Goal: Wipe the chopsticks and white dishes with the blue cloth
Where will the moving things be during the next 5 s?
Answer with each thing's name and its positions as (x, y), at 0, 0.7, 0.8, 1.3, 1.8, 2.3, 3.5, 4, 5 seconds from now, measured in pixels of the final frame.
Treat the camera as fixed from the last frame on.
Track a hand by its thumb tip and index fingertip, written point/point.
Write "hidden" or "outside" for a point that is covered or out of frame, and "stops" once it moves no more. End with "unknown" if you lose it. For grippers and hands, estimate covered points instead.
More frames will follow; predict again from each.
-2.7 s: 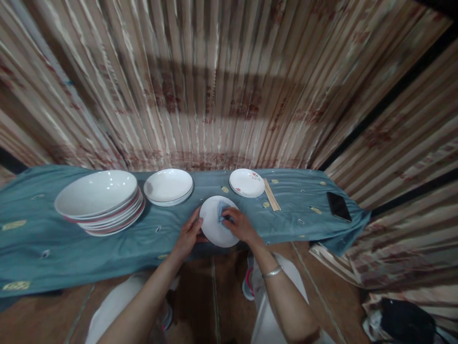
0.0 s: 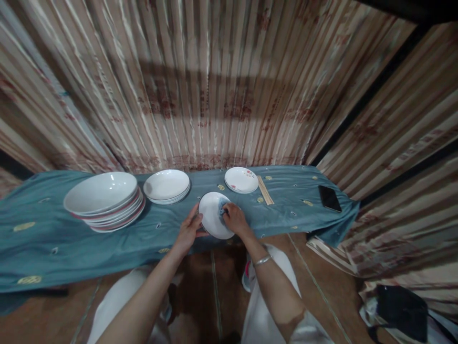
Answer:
blue cloth: (223, 210) (214, 201) (212, 202) (205, 215) (211, 231) (222, 231) (227, 203) (209, 195) (210, 209)
right hand: (226, 214)/(221, 211) (214, 210)/(209, 205) (212, 211)/(207, 205) (206, 217)/(201, 215) (208, 233)/(206, 231) (226, 239)/(223, 239) (233, 206)/(227, 196) (214, 203)/(202, 193) (214, 215)/(204, 207)

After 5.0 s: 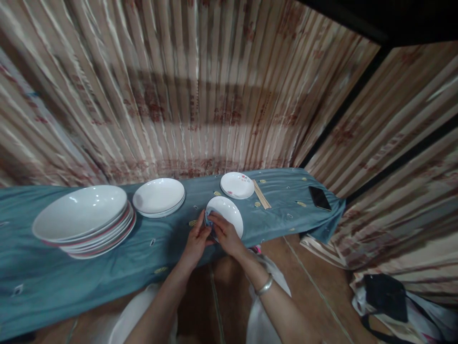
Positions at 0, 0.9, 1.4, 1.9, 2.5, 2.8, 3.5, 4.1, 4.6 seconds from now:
small white dish: (224, 220) (222, 222) (221, 222) (216, 222) (223, 213) (217, 224) (211, 216) stops
blue cloth: (210, 219) (232, 226) (217, 233) (208, 226) (245, 209) (247, 224) (236, 201) (212, 201) (231, 202)
right hand: (214, 225)/(204, 217) (233, 236)/(224, 226) (214, 248)/(208, 235) (209, 241)/(199, 228) (236, 208)/(235, 204) (241, 212)/(239, 209) (236, 199)/(236, 196) (201, 219)/(194, 204) (224, 210)/(228, 195)

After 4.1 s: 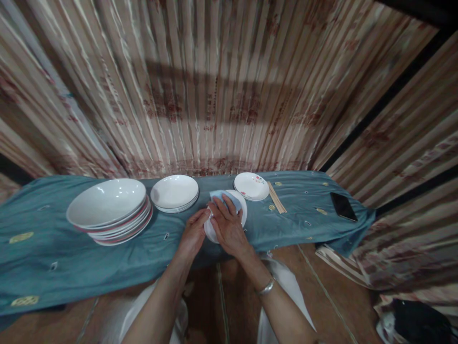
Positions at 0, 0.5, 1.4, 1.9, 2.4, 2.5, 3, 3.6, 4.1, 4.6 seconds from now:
small white dish: (225, 216) (226, 216) (227, 217) (227, 218) (227, 219) (227, 218) (227, 222) (219, 223) stops
blue cloth: (226, 201) (245, 203) (217, 205) (228, 199) (246, 211) (247, 217) (243, 209) (234, 212) (234, 223) (228, 235)
left hand: (212, 211)/(211, 210) (212, 210)/(212, 211) (213, 214)/(214, 212) (217, 215)/(217, 214) (215, 214)/(215, 214) (214, 214)/(214, 214) (211, 218)/(211, 217) (205, 217)/(203, 216) (201, 219)/(201, 216) (202, 220)/(201, 216)
right hand: (215, 218)/(208, 202) (238, 211)/(243, 195) (221, 223)/(212, 204) (232, 206)/(226, 194) (249, 205)/(244, 197) (250, 208)/(244, 203) (243, 204)/(239, 202) (234, 207)/(231, 206) (237, 227)/(236, 217) (226, 247)/(232, 228)

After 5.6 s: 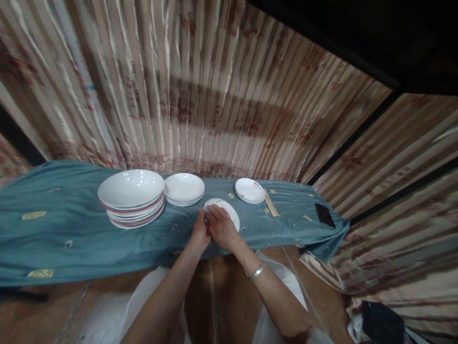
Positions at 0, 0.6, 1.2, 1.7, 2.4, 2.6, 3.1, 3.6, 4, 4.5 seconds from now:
blue cloth: (208, 218) (214, 203) (228, 207) (227, 220) (213, 222) (212, 217) (208, 207) (216, 195) (226, 201) (236, 208)
left hand: (205, 208)/(210, 209) (217, 210)/(213, 207) (216, 213)/(211, 208) (216, 214)/(210, 211) (214, 214)/(209, 212) (214, 213)/(209, 212) (217, 214)/(212, 211) (221, 214)/(216, 208) stops
right hand: (210, 223)/(202, 212) (217, 202)/(212, 197) (228, 212)/(227, 205) (229, 225)/(228, 214) (217, 226)/(212, 212) (214, 220)/(209, 209) (211, 212)/(205, 204) (215, 194)/(211, 194) (224, 193)/(221, 195) (233, 201)/(230, 205)

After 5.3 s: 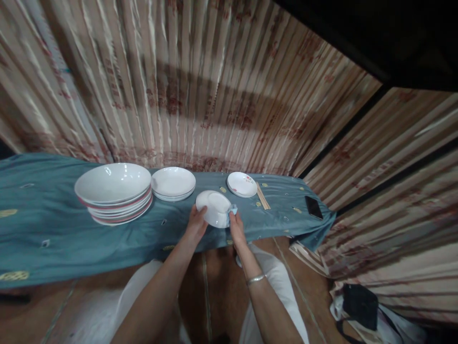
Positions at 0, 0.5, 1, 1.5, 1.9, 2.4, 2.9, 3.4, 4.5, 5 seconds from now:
blue cloth: (233, 210) (224, 224) (214, 224) (206, 215) (208, 206) (213, 202) (224, 203) (223, 216) (205, 200) (213, 196)
right hand: (231, 211)/(232, 208) (219, 232)/(230, 220) (214, 242)/(217, 222) (210, 228)/(205, 212) (211, 214)/(207, 200) (214, 203)/(213, 194) (225, 207)/(225, 199) (225, 222)/(229, 211) (209, 200)/(205, 192) (216, 193)/(213, 193)

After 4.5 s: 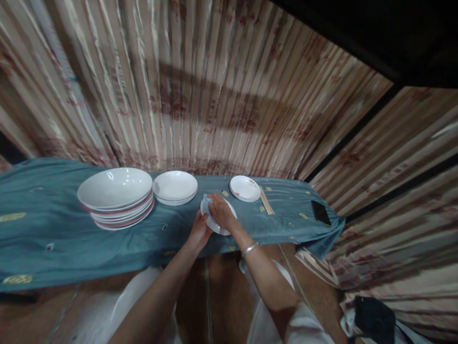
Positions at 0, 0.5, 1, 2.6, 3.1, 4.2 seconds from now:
small white dish: (218, 215) (218, 215) (219, 215) hidden (226, 212) (232, 211)
blue cloth: (206, 204) (215, 200) (227, 207) (218, 196) (231, 198) (237, 224)
right hand: (210, 204)/(207, 196) (218, 197)/(215, 197) (231, 205)/(229, 203) (218, 199)/(216, 190) (231, 194)/(228, 192) (237, 227)/(232, 224)

